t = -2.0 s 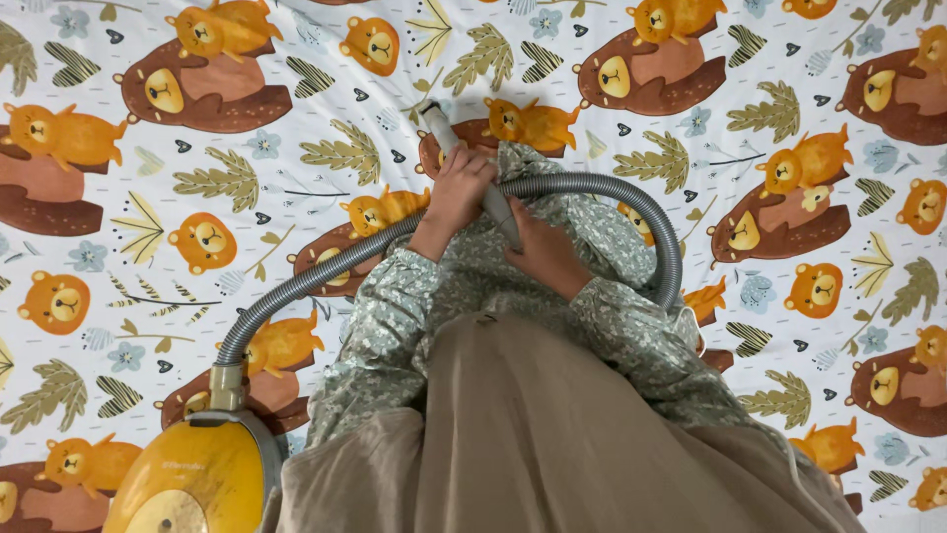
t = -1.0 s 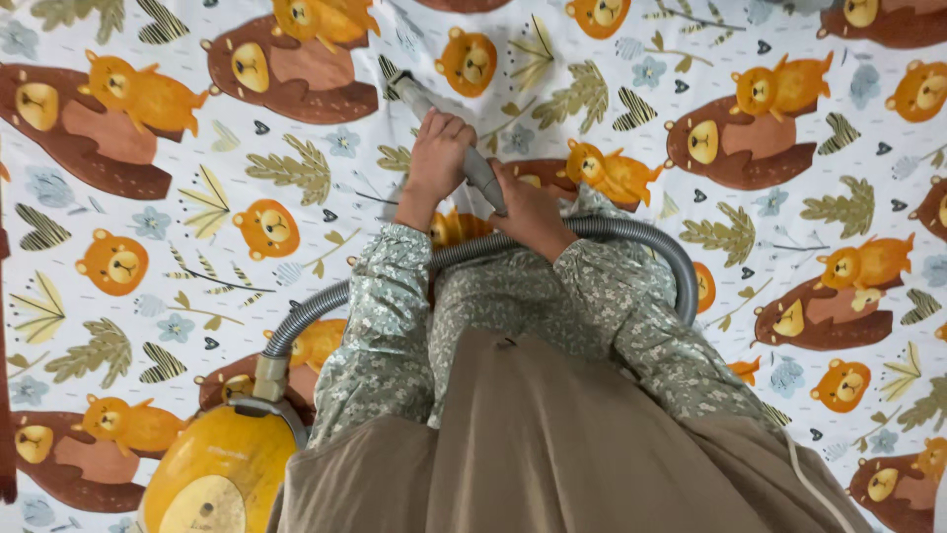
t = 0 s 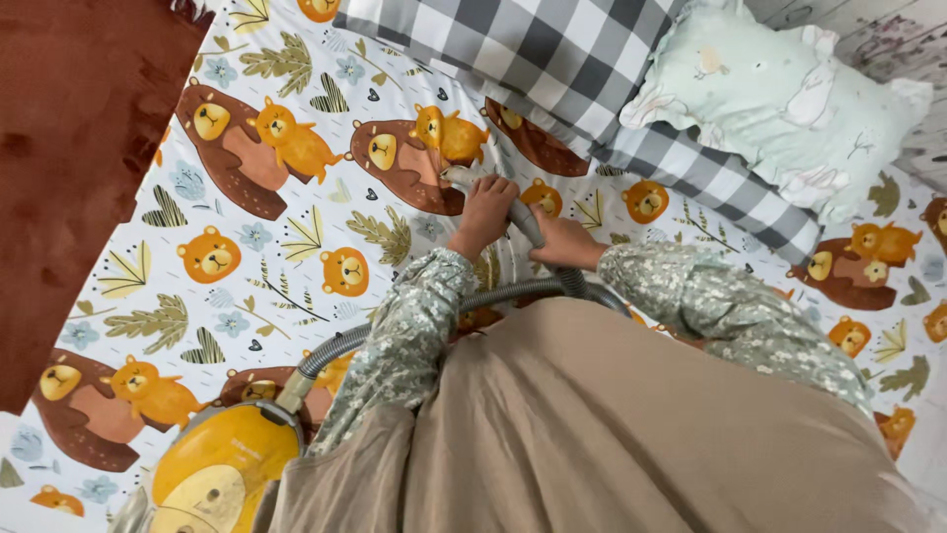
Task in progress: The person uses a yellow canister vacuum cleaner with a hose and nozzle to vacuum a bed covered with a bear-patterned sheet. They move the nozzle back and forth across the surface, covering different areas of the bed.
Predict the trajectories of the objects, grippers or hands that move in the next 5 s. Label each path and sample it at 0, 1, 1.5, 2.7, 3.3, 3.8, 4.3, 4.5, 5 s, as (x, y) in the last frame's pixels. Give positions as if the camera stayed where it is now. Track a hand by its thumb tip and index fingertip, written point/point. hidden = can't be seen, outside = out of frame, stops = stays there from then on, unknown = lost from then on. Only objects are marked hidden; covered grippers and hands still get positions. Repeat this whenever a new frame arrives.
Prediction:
grey vacuum hose with nozzle: (506, 203) (506, 260) (454, 220) (506, 275) (417, 254) (409, 206) (515, 202) (563, 203) (511, 207)
left hand: (505, 215)/(516, 192) (515, 271)/(522, 260) (463, 223)/(467, 212) (508, 275)/(514, 263) (415, 251)/(417, 240) (409, 213)/(403, 191) (511, 208)/(516, 189) (559, 212)/(565, 195) (511, 218)/(525, 204)
right hand: (533, 256)/(534, 202) (532, 317)/(536, 272) (489, 275)/(485, 223) (546, 319)/(537, 271) (463, 289)/(438, 242) (457, 227)/(418, 186) (567, 230)/(536, 186) (617, 237)/(590, 190) (551, 260)/(543, 212)

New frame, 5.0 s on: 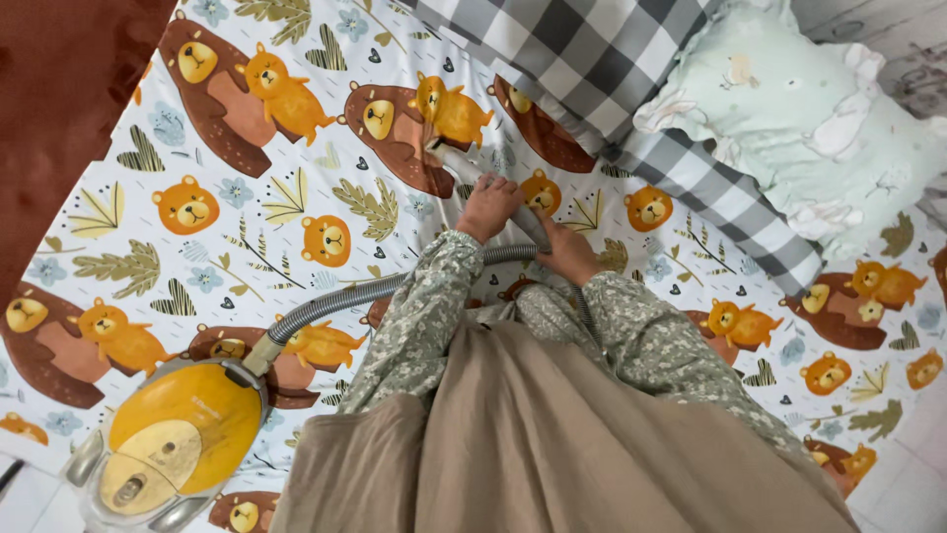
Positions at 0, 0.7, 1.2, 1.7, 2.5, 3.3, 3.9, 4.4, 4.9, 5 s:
grey vacuum hose with nozzle: (503, 195) (461, 131) (462, 133) (456, 141) (437, 151) (405, 159) (325, 119) (284, 91) (321, 133) (332, 149)
left hand: (503, 207)/(519, 193) (462, 136)/(468, 122) (458, 134)/(460, 121) (465, 146)/(469, 137) (449, 156)/(455, 145) (423, 172)/(427, 164) (336, 128)/(343, 116) (298, 98)/(306, 88) (333, 140)/(341, 128) (343, 153)/(350, 138)
right hand: (537, 257)/(536, 206) (501, 181)/(496, 130) (504, 181)/(495, 134) (493, 197)/(490, 148) (480, 211)/(477, 157) (457, 215)/(448, 165) (377, 172)/(360, 119) (335, 144)/(314, 89) (369, 187)/(348, 130) (383, 203)/(364, 147)

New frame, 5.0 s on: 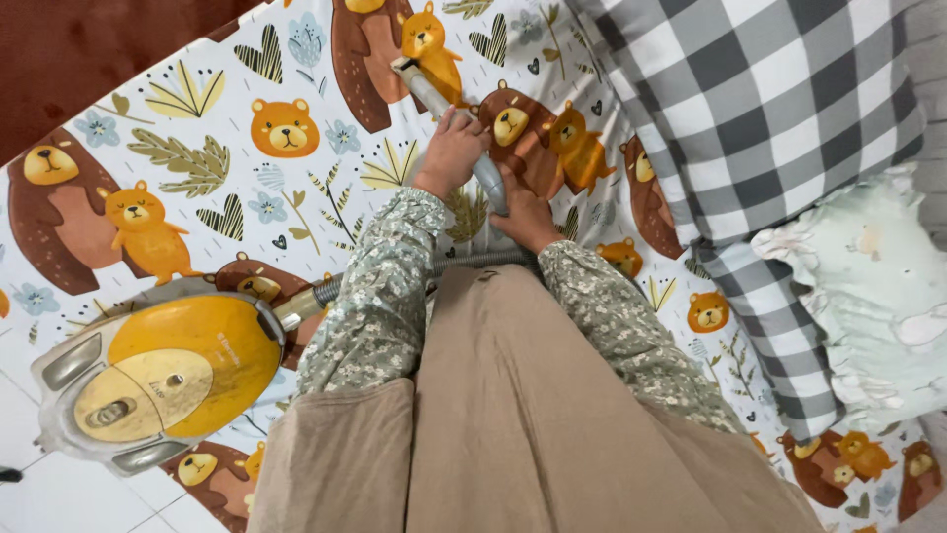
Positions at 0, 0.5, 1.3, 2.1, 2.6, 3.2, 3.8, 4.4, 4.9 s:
grey vacuum hose with nozzle: (466, 144) (473, 236) (453, 261) (334, 146) (314, 139) (379, 224) (407, 267) (315, 219) (251, 167)
left hand: (471, 151)/(485, 140) (479, 237)/(485, 232) (459, 263)/(467, 255) (343, 144)/(350, 137) (320, 142)/(330, 133) (390, 224)/(395, 216) (417, 269)/(425, 261) (335, 219)/(339, 214) (267, 164)/(273, 155)
right hand: (492, 216)/(504, 158) (495, 300)/(506, 253) (478, 325)/(485, 283) (382, 212)/(372, 158) (364, 207)/(355, 149) (422, 284)/(416, 234) (452, 328)/(447, 279) (375, 275)/(359, 227) (321, 222)/(290, 174)

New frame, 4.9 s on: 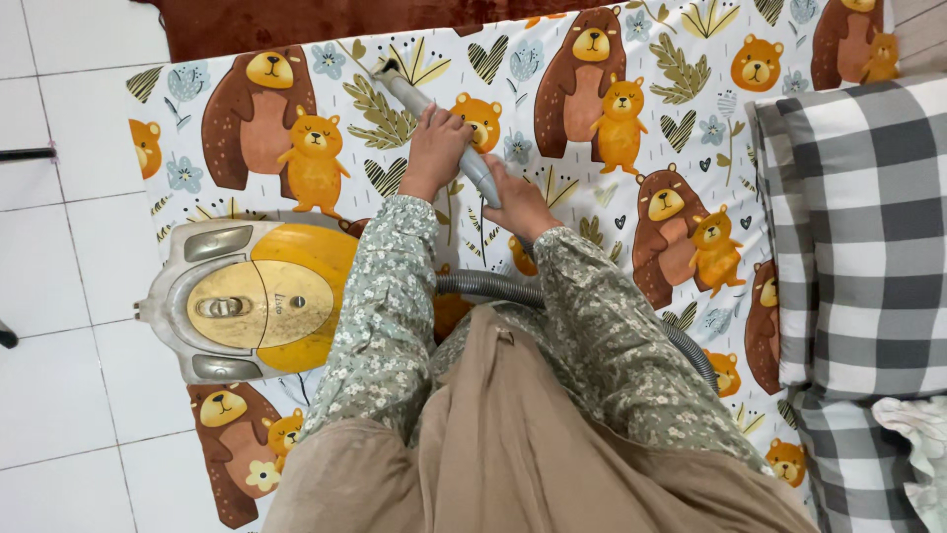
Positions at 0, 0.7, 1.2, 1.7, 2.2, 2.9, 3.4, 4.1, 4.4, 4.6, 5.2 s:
grey vacuum hose with nozzle: (450, 139) (478, 237) (491, 292) (468, 217) (423, 126) (459, 201) (479, 265) (418, 196) (386, 134) (374, 124) (413, 185)
left hand: (458, 144)/(466, 139) (483, 250)/(493, 243) (498, 304)/(508, 299) (482, 228)/(489, 226) (436, 131)/(438, 125) (473, 210)/(477, 205) (491, 278)/(494, 274) (436, 207)/(443, 201) (399, 139)/(409, 132) (390, 125)/(394, 122) (438, 188)/(439, 186)
right hand: (485, 212)/(487, 158) (510, 310)/(518, 257) (523, 364)/(531, 316) (495, 293)/(510, 244) (447, 208)/(460, 153) (485, 279)/(499, 227) (502, 343)/(517, 292) (454, 273)/(462, 221) (433, 206)/(430, 147) (426, 194)/(418, 137) (465, 257)/(460, 200)

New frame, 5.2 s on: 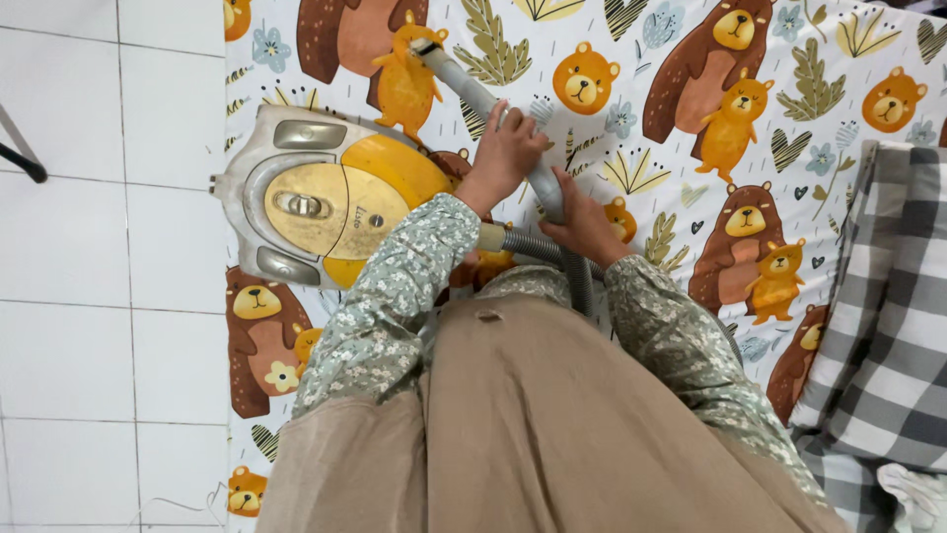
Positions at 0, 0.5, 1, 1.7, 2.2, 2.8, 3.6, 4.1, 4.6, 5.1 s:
grey vacuum hose with nozzle: (512, 136) (462, 123) (390, 70) (378, 72) (442, 92) (421, 42) (480, 53) (562, 161) (563, 229) (549, 181)
left hand: (537, 147)/(538, 145) (477, 123)/(479, 123) (397, 65)/(403, 60) (387, 78)/(389, 62) (454, 95)/(458, 85) (430, 55)/(438, 41) (486, 65)/(497, 57) (562, 173)/(576, 170) (569, 240)/(581, 242) (548, 193)/(562, 191)
right hand: (542, 226)/(557, 166) (501, 203)/(509, 142) (442, 146)/(434, 76) (434, 151)/(425, 85) (492, 177)/(491, 109) (468, 131)/(470, 62) (508, 149)/(525, 84) (557, 248)/(594, 200) (556, 312)/(595, 269) (539, 261)/(574, 221)

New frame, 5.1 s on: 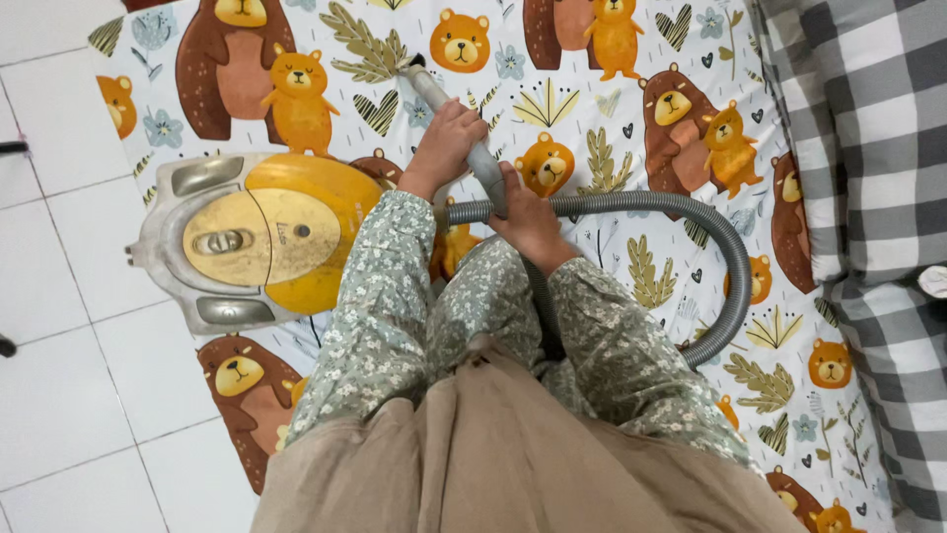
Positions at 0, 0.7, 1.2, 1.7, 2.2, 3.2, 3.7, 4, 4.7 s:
grey vacuum hose with nozzle: (465, 136) (445, 52) (489, 120) (543, 205) (554, 217) (583, 62) (617, 137) (673, 220) (719, 244)
left hand: (470, 149)/(479, 139) (452, 59)/(458, 47) (493, 130)/(503, 121) (555, 214)/(562, 207) (559, 228)/(572, 225) (589, 59)/(597, 47) (620, 147)/(633, 132) (674, 230)/(697, 215) (726, 259)/(733, 254)
right hand: (492, 218)/(506, 165) (477, 138)/(487, 78) (510, 204)/(525, 149) (546, 284)/(573, 236) (551, 299)/(583, 257) (605, 138)/(620, 78) (628, 217)/(649, 157) (672, 294)/(702, 243) (688, 318)/(733, 287)

